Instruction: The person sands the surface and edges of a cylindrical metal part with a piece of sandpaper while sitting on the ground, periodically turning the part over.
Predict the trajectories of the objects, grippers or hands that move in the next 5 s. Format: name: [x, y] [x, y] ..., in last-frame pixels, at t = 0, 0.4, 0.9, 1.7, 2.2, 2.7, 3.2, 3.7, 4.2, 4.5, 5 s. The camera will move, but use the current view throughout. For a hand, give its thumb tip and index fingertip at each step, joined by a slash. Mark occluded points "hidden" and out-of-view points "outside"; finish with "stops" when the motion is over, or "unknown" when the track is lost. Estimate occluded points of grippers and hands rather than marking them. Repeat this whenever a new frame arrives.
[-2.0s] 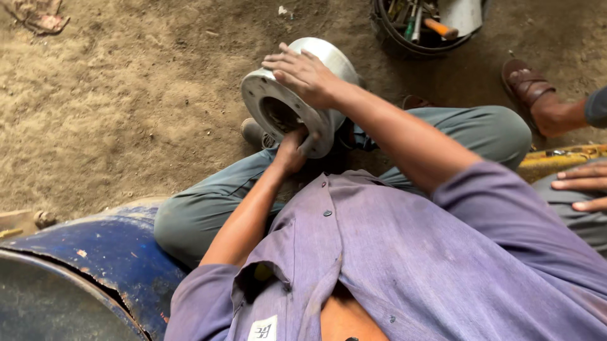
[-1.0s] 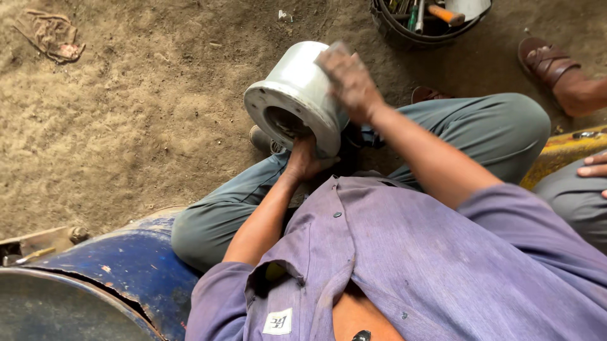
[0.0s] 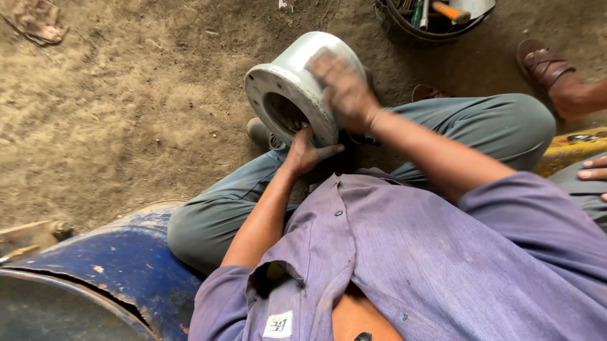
piece of grey sandpaper: [322, 59] [308, 53] [302, 54] [305, 61] [328, 41] [322, 33] [320, 49] [315, 56] [328, 56] [328, 57] [338, 65]
left hand: [340, 150]/[328, 128] [337, 156]/[325, 125] [336, 153]/[329, 132] [337, 152]/[329, 130] [341, 164]/[332, 133] [339, 153]/[330, 138] [346, 151]/[335, 132] stops
right hand: [328, 83]/[314, 56] [312, 60]/[303, 54] [306, 79]/[293, 61] [305, 79]/[292, 65] [316, 52]/[308, 50] [321, 59]/[308, 49] [313, 81]/[305, 53] [310, 91]/[299, 59] [328, 87]/[313, 56] [326, 87]/[312, 60] [342, 105]/[326, 72]

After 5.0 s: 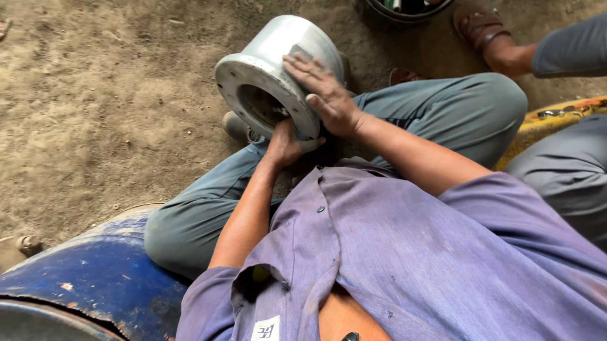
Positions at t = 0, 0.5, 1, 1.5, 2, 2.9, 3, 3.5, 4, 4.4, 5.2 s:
flanged cylindrical metal part: [279, 76] [278, 73] [281, 80] [282, 85] [282, 86] [287, 94] stops
piece of grey sandpaper: [300, 56] [307, 47] [314, 27] [315, 29] [314, 29] [316, 32] [316, 32] [315, 32] [314, 31] [316, 32] [321, 33]
left hand: [321, 141]/[312, 119] [319, 129]/[312, 110] [324, 134]/[315, 120] [323, 137]/[314, 124] [323, 138]/[316, 125] [302, 124]/[312, 121] [298, 119]/[310, 121] [305, 128]/[313, 121] [311, 149]/[312, 132] [310, 146]/[313, 131] [316, 144]/[316, 124]
right hand: [308, 98]/[290, 63] [307, 79]/[292, 49] [312, 46]/[304, 25] stops

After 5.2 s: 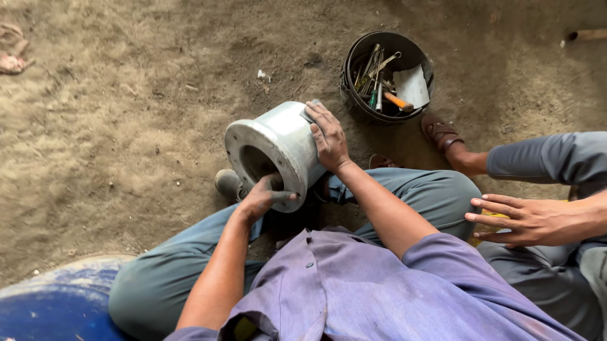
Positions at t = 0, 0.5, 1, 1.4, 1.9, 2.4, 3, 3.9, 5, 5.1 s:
piece of grey sandpaper: [313, 112] [313, 107] [313, 107] [291, 123] [290, 121] [288, 96] [277, 122] [301, 110] [286, 127] [304, 108]
left hand: [295, 199]/[296, 182] [297, 194]/[297, 178] [297, 195]/[296, 176] [298, 195]/[300, 181] [299, 193]/[303, 180] [303, 196]/[306, 182] [305, 188]/[307, 176] [269, 159]/[271, 158] [238, 153]/[219, 145] [241, 155]/[223, 150]
right hand: [311, 124]/[307, 107] [313, 120]/[307, 103] [313, 118]/[307, 103] [298, 152]/[289, 122] [300, 131]/[287, 122] [289, 100]/[282, 92] [296, 145]/[278, 125] [296, 135]/[285, 114] [300, 155]/[285, 127] [300, 138]/[291, 110]

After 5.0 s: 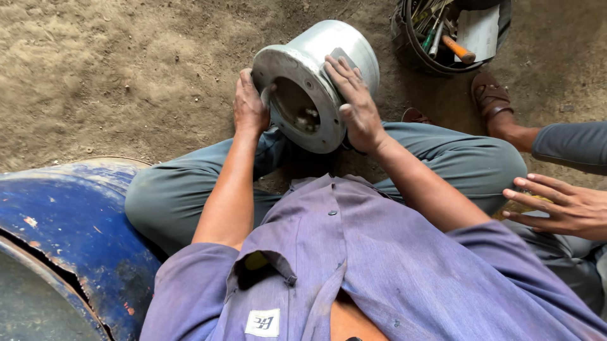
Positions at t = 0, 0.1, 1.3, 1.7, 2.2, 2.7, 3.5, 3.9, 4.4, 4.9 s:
flanged cylindrical metal part: [313, 85] [311, 86] [319, 90] [315, 92] [320, 89] [317, 87] [325, 83] [326, 86] [322, 83] [322, 82]
piece of grey sandpaper: [340, 63] [365, 43] [337, 31] [351, 32] [332, 54] [337, 59] [342, 59] [327, 69] [332, 62] [340, 58]
left hand: [273, 86]/[254, 73] [275, 89]/[257, 79] [281, 90]/[267, 58] [293, 88]/[262, 63] [287, 85]/[259, 66] [286, 86]/[256, 69] [289, 84]/[275, 50] [287, 84]/[277, 54] [288, 85]/[270, 52] [289, 81]/[267, 52]
right hand: [350, 98]/[335, 64] [354, 78]/[346, 44] [341, 42]/[327, 30] [341, 55]/[332, 29] [336, 88]/[322, 57] [321, 112]/[325, 64] [322, 109]/[328, 62] [325, 115]/[319, 69] [341, 101]/[322, 66] [352, 89]/[331, 57]

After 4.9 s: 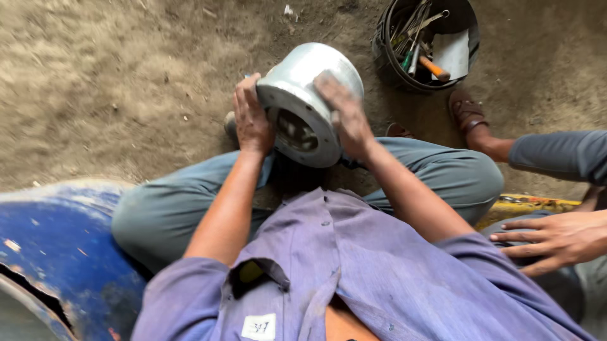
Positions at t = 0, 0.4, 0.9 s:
piece of grey sandpaper: [325, 81] [337, 90] [352, 65]
right hand: [336, 110]/[316, 80] [349, 123]/[329, 91] [351, 81]/[338, 60]

